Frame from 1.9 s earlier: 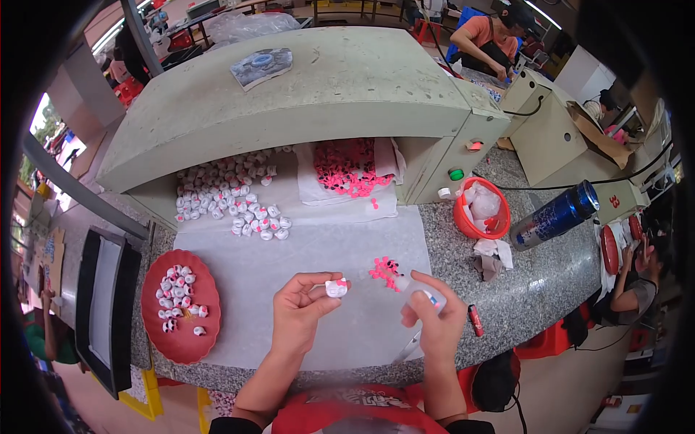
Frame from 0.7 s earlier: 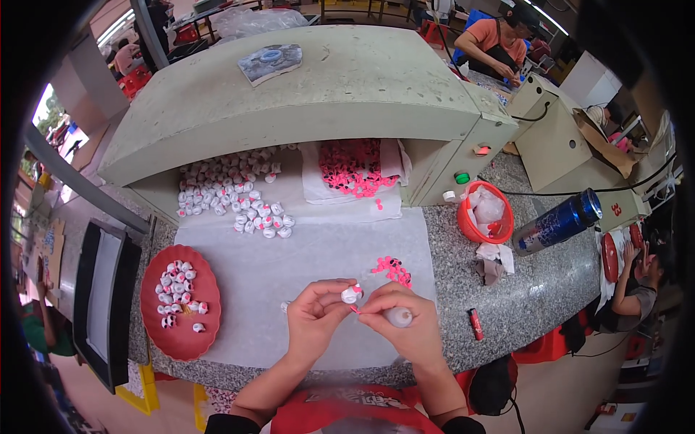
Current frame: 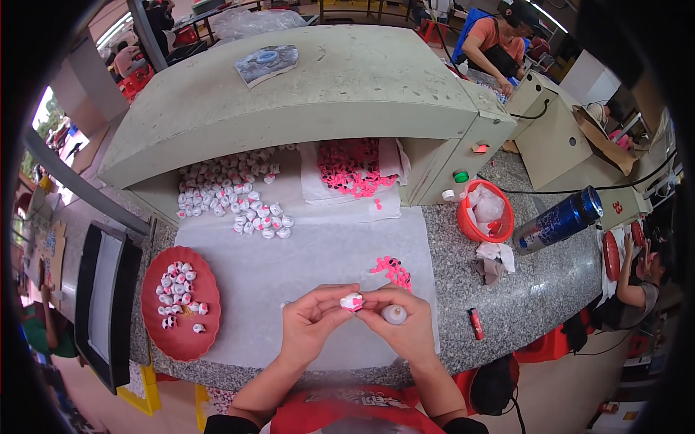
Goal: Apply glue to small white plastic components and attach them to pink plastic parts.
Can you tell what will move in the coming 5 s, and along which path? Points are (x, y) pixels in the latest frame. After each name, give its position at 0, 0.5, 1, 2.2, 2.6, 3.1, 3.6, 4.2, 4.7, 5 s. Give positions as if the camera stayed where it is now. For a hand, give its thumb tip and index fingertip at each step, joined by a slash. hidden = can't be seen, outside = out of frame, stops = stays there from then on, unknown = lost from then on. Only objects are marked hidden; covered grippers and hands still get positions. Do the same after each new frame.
white plastic toy head with pink bow: (351, 302) (356, 303) (357, 303) (354, 311) (360, 293) (365, 300) (364, 284) hidden hidden hidden
small glue bottle: (395, 314) (396, 313) (397, 313) (389, 317) (402, 311) (401, 314) (399, 291) hidden hidden hidden
small pink plastic part: (357, 304) (360, 307) (362, 306) hidden (366, 292) (369, 301) (369, 283) hidden hidden hidden
left hand: (346, 309)/(347, 291) (352, 311)/(356, 294) (353, 310)/(357, 295) (353, 319)/(351, 301) (356, 304)/(355, 281) (358, 311)/(362, 289) (356, 295)/(362, 276) (345, 271)/(345, 264) (341, 278)/(340, 272) (342, 280)/(341, 276)
right hand: (360, 311)/(366, 299) (363, 311)/(367, 300) (364, 311)/(369, 301) (361, 315)/(360, 301) (372, 305)/(373, 285) (371, 310)/(373, 295) (367, 291)/(374, 281) (348, 270)/(359, 265) (349, 279)/(355, 280) (348, 281)/(351, 285)

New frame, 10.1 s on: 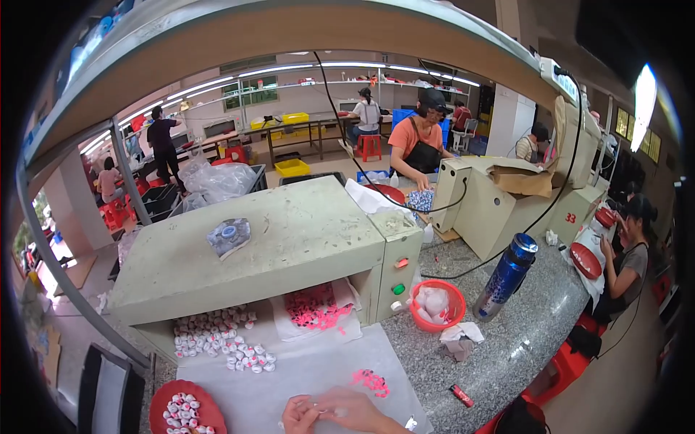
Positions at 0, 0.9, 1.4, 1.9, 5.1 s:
white plastic toy head with pink bow: hidden (329, 403) hidden hidden (199, 412)
small glue bottle: hidden hidden hidden (334, 397) (355, 409)
left hand: (312, 406)/(317, 400) (330, 408)/(331, 406) (199, 425)/(190, 417) outside unknown
right hand: (323, 411)/(322, 402) (323, 404)/(331, 403) (324, 395)/(331, 396) (323, 401)/(321, 393) (335, 404)/(338, 405)

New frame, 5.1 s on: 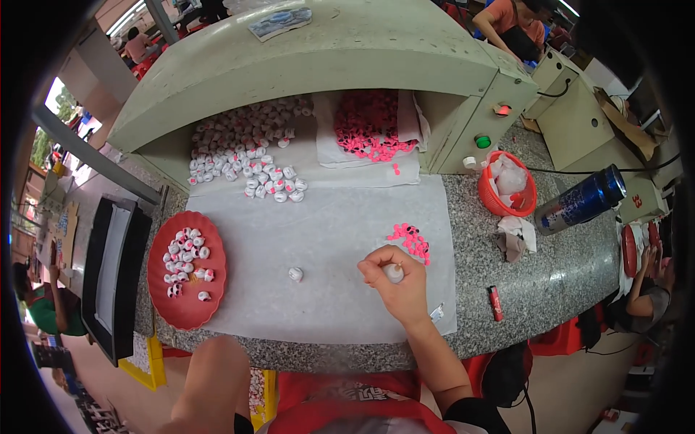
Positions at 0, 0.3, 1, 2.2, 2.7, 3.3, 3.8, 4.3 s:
white plastic toy head with pink bow: (295, 273) (300, 272) (349, 238) (347, 247) (342, 247) (354, 257) (422, 277) (361, 239)
small glue bottle: (394, 272) (444, 236) (415, 255) (392, 285) (391, 285) (511, 249) (498, 269) (534, 270)
grey-brown rag: (515, 244) (515, 244) (515, 244) (515, 244) (515, 244) (509, 238) (466, 243) (531, 237)
right hand: (372, 260)/(375, 262) (437, 233)/(445, 231) (404, 258)/(412, 237) (379, 281)/(386, 265) (379, 281)/(387, 265) (498, 243)/(508, 241) (476, 259)/(479, 249) (519, 263)/(530, 250)

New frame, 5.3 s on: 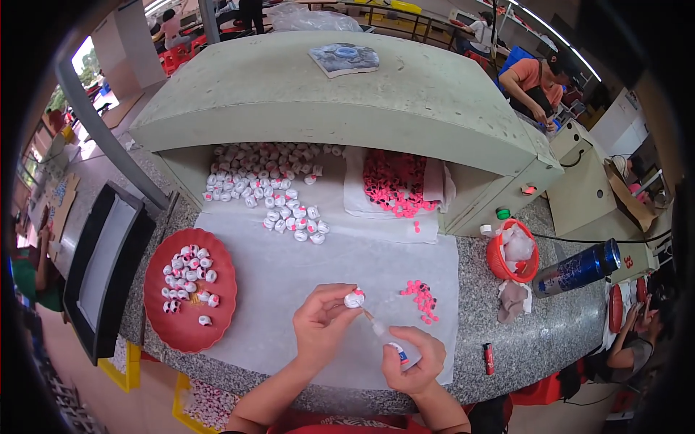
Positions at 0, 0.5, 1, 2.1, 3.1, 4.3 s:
white plastic toy head with pink bow: (354, 298) (354, 299) (357, 300) (354, 302) (378, 314) (376, 320)
small glue bottle: (397, 347) (395, 349) (403, 345) (418, 325) (420, 338) (409, 332)
left hand: (356, 309)/(350, 290) (354, 309)/(351, 290) (356, 311)/(352, 289) (355, 314)/(353, 290) (373, 326)/(374, 306) (373, 328)/(378, 310)
right hand: (387, 343)/(395, 329) (385, 345)/(393, 330) (393, 344)/(400, 328) (414, 325)/(419, 310) (403, 326)/(405, 320) (383, 327)/(386, 318)

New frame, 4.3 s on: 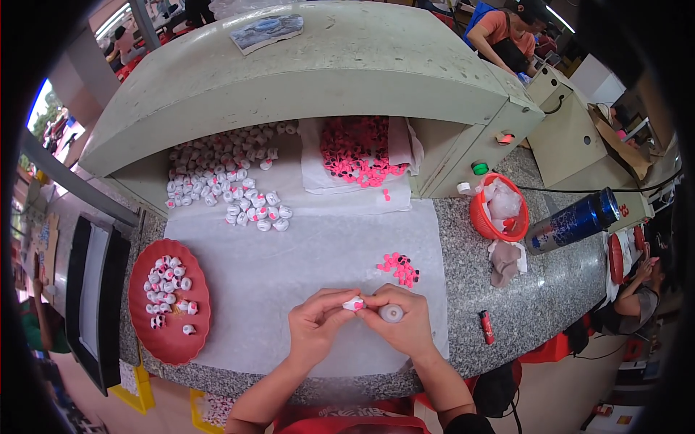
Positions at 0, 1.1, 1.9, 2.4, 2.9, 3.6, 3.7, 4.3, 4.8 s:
white plastic toy head with pink bow: (353, 304) (349, 300) (314, 264) (330, 284) (321, 282) hidden hidden hidden hidden
small glue bottle: (391, 312) (391, 300) (391, 291) (383, 332) (370, 310) (571, 107) (577, 99) (543, 182) (563, 76)
left hand: (351, 312)/(352, 293) (347, 310)/(345, 293) (316, 272)/(314, 251) (332, 296)/(322, 275) (324, 292)/(314, 272) (338, 288)/(333, 271) (341, 284)/(337, 268) (335, 287)/(330, 266) (326, 287)/(323, 268)
right hand: (362, 310)/(363, 300) (353, 308)/(358, 300) (377, 298)/(387, 276) (370, 326)/(380, 309) (360, 312)/(366, 287) (574, 101)/(570, 99) (578, 89)/(576, 90) (543, 174)/(541, 166) (566, 72)/(559, 74)

